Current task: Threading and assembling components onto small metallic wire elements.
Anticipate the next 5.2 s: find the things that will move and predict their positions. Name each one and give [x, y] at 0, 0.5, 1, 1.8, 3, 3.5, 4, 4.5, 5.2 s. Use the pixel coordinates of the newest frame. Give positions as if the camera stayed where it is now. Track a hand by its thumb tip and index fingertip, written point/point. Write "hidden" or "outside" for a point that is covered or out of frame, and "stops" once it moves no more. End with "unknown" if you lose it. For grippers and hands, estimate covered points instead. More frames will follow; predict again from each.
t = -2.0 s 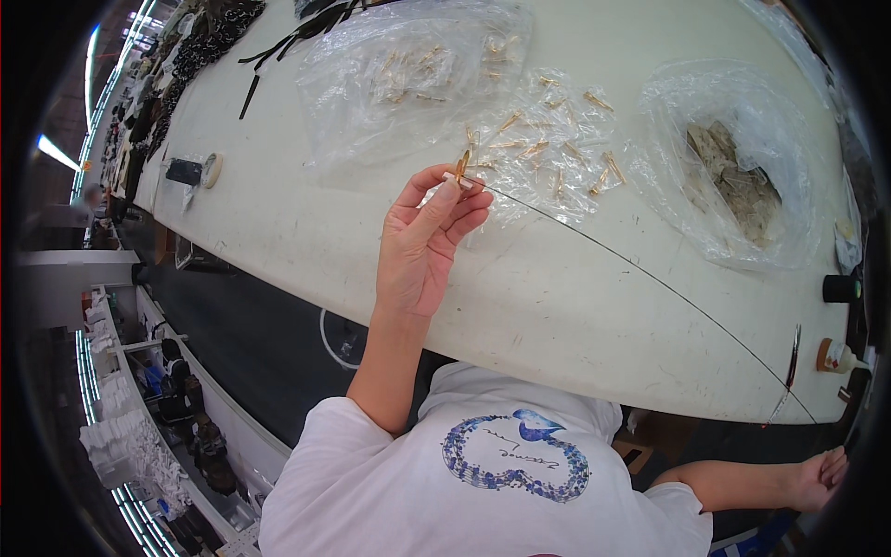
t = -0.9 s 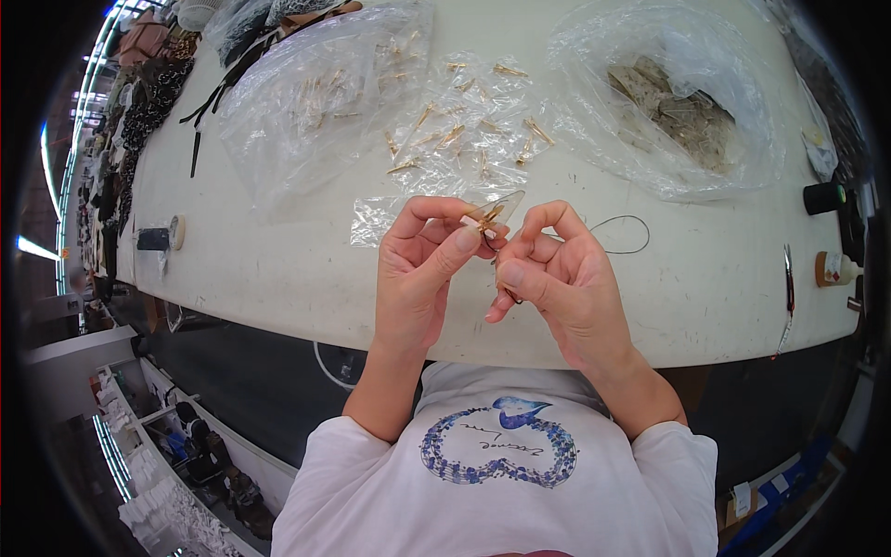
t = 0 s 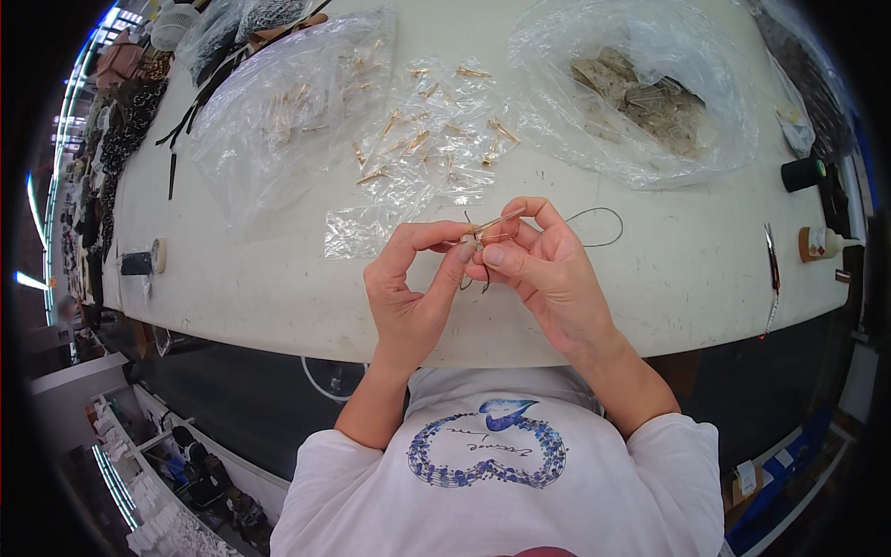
gold metal clip with translucent piece: [482, 233] [470, 250] [438, 253] [364, 231] [427, 257] [421, 264] [425, 283] stops
black thread with needle: [601, 210] [511, 248] [505, 247] [589, 225] [568, 190] [555, 204] [551, 205] stops
left hand: [465, 248]/[461, 229] [445, 249]/[460, 241] [415, 257]/[429, 241] [349, 244]/[351, 231] [414, 267]/[424, 253] [404, 273]/[416, 256] [410, 283]/[421, 275] stops
right hand: [494, 245]/[508, 219] [527, 233]/[511, 230] [570, 219]/[570, 216] [834, 258]/[832, 244] [472, 305]/[482, 266] [480, 299]/[499, 292] stops

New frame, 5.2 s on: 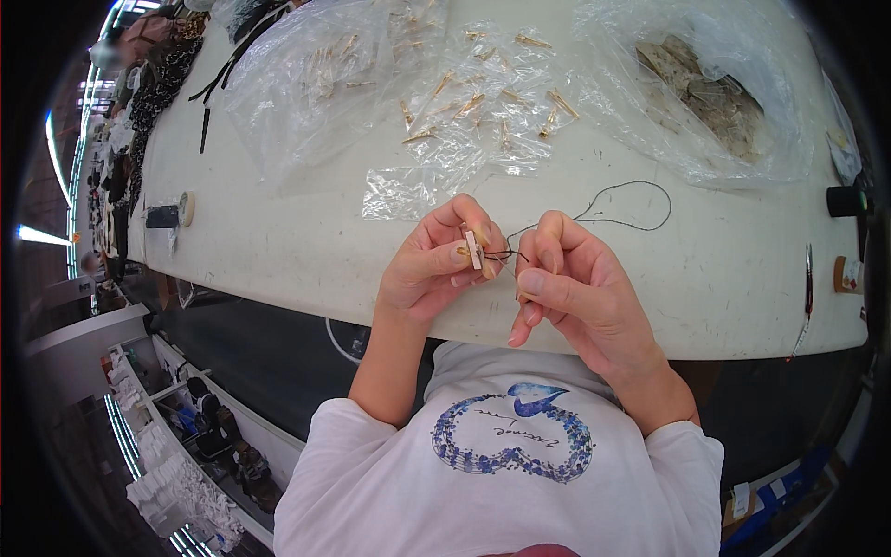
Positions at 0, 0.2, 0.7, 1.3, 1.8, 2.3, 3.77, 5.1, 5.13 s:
gold metal clip with translucent piece: [473, 249] [474, 249] [481, 254] [509, 279] [469, 233] [494, 223] [443, 200] [542, 271] [541, 271]
black thread with needle: [613, 188] [613, 187] [614, 187] [630, 185] [546, 218] [629, 243] [640, 255] [681, 228] [680, 228]
left hand: [459, 251]/[472, 239] [458, 252]/[471, 240] [467, 257]/[477, 243] [490, 283]/[494, 262] [458, 240]/[464, 231] [478, 228]/[489, 221] [418, 203]/[430, 193] [517, 274]/[510, 252] [517, 274]/[511, 252]
right hand: [529, 274]/[554, 273] [529, 274]/[552, 270] [526, 268]/[547, 269] [531, 250]/[509, 243] [627, 199]/[612, 191] [823, 254]/[820, 236] [856, 301]/[858, 284] [565, 274]/[547, 258] [566, 274]/[548, 258]

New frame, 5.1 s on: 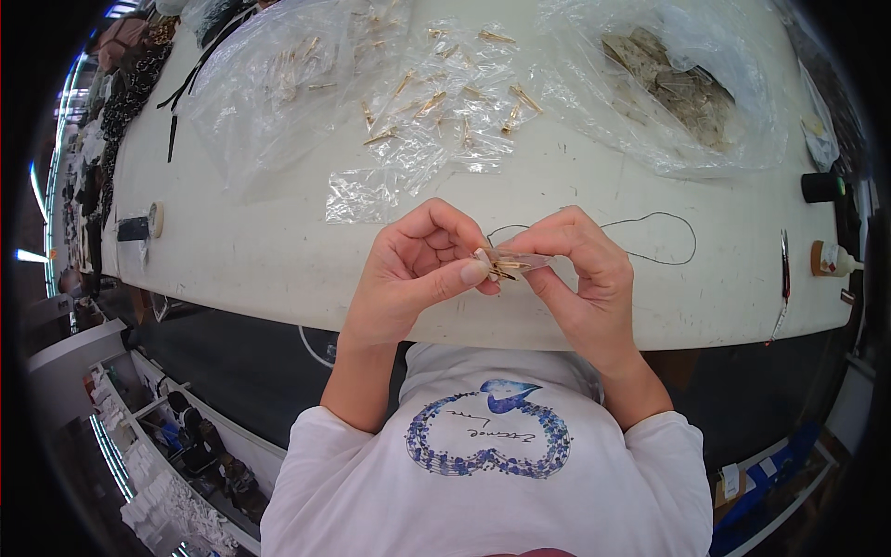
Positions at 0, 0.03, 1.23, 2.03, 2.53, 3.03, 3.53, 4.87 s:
gold metal clip with translucent piece: [504, 265] [503, 265] [492, 262] [407, 264] [412, 262] [426, 263] [497, 254] [388, 183]
black thread with needle: [647, 216] [647, 216] [640, 212] [628, 214] [629, 214] [631, 213] [631, 214] [569, 203]
left hand: [478, 268]/[470, 247] [478, 269]/[471, 247] [467, 263]/[465, 246] [400, 274]/[417, 249] [408, 273]/[421, 247] [417, 270]/[428, 246] [472, 261]/[469, 241] [371, 197]/[372, 181]
right hand: [529, 266]/[509, 251] [530, 266]/[509, 251] [518, 260]/[501, 249] [483, 272]/[463, 258] [489, 269]/[484, 255] [490, 265]/[486, 252] [515, 253]/[505, 234] [849, 289]/[847, 274]

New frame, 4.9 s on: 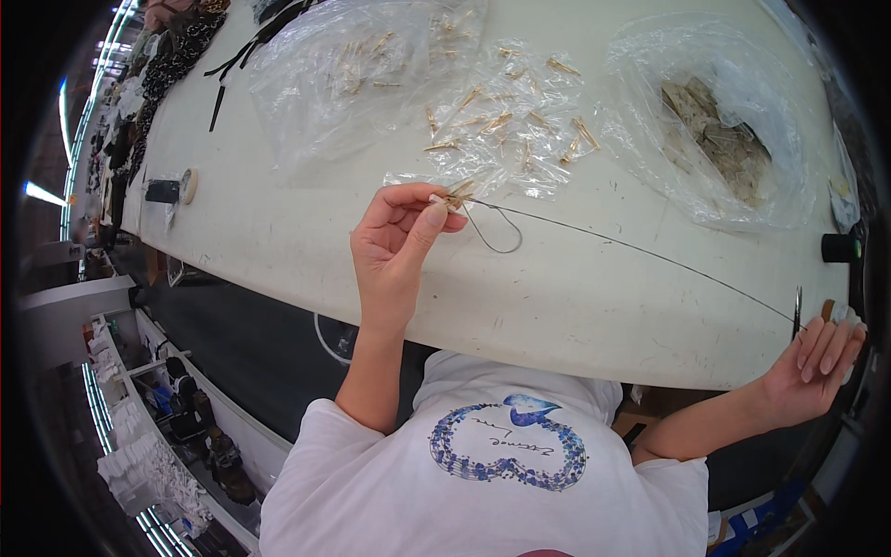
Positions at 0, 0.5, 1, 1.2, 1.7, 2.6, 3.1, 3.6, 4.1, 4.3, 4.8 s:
gold metal clip with translucent piece: [454, 198] [368, 166] [369, 155] [434, 156] [554, 227] [559, 247] stops
black thread with needle: [613, 241] [614, 241] [615, 241] [578, 237] [677, 260] [668, 263] [662, 269] stops
left hand: [436, 208]/[437, 193] [357, 181]/[362, 172] [365, 172]/[372, 159] [419, 175]/[434, 157] [522, 235]/[523, 218] [538, 262]/[539, 239] [531, 261]/[538, 245] [533, 261]/[526, 233] [531, 258]/[525, 238] [534, 261]/[530, 238] [536, 263]/[534, 243]

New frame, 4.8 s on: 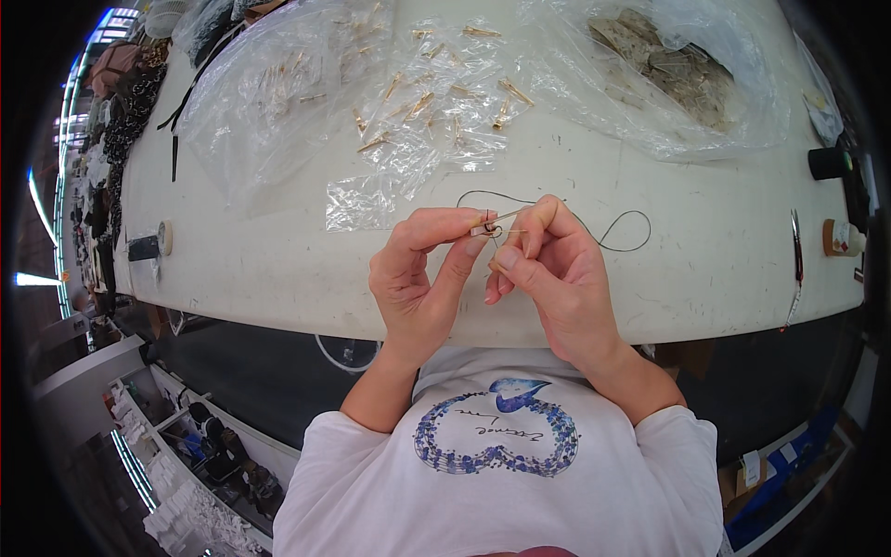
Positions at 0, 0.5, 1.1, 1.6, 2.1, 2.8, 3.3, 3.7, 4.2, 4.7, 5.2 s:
gold metal clip with translucent piece: [493, 224] [501, 223] [501, 221] [502, 221] [507, 226] [504, 219] [483, 208] [474, 211] [490, 225] [495, 228] [497, 229]
black thread with needle: [614, 221] [615, 221] [615, 221] [615, 222] [617, 220] [618, 219] [614, 220] [581, 223] [611, 219] stops
left hand: [477, 242]/[467, 222] [477, 241]/[468, 225] [479, 236]/[468, 219] [482, 238]/[472, 221] [489, 241]/[484, 223] [483, 239]/[471, 219] [466, 225]/[458, 206] [456, 226]/[454, 211] [469, 244]/[458, 219] [478, 246]/[467, 223] [480, 247]/[470, 224]
right hand: [505, 255]/[532, 251] [508, 252]/[542, 256] [508, 251]/[543, 254] [509, 247]/[543, 251] [513, 247]/[549, 254] [509, 238]/[531, 233] [508, 258]/[499, 234] [498, 269]/[485, 249] [506, 271]/[536, 253] stops

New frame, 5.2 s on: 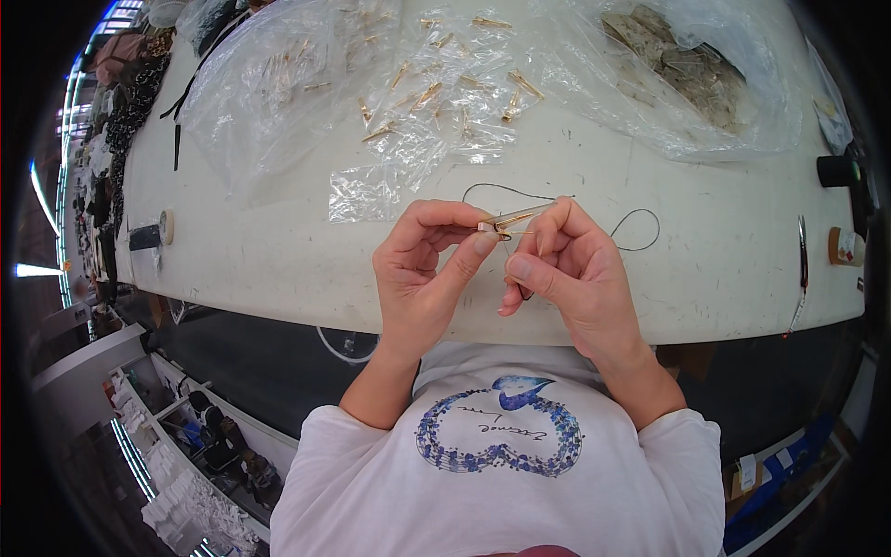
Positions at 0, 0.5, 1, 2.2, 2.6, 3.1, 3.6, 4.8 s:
gold metal clip with translucent piece: [504, 224] [505, 231] hidden [515, 230] [506, 225] [523, 245] [522, 268] [483, 298]
black thread with needle: [622, 219] [624, 220] [622, 220] [624, 219] [623, 219] [535, 195] [543, 196] [538, 235]
right hand: [518, 260]/[544, 252] [520, 262]/[554, 263] [515, 257]/[554, 266] [522, 246]/[559, 252] [520, 258]/[554, 254] [531, 256]/[556, 223] [549, 265]/[543, 249] [596, 222]/[602, 218]

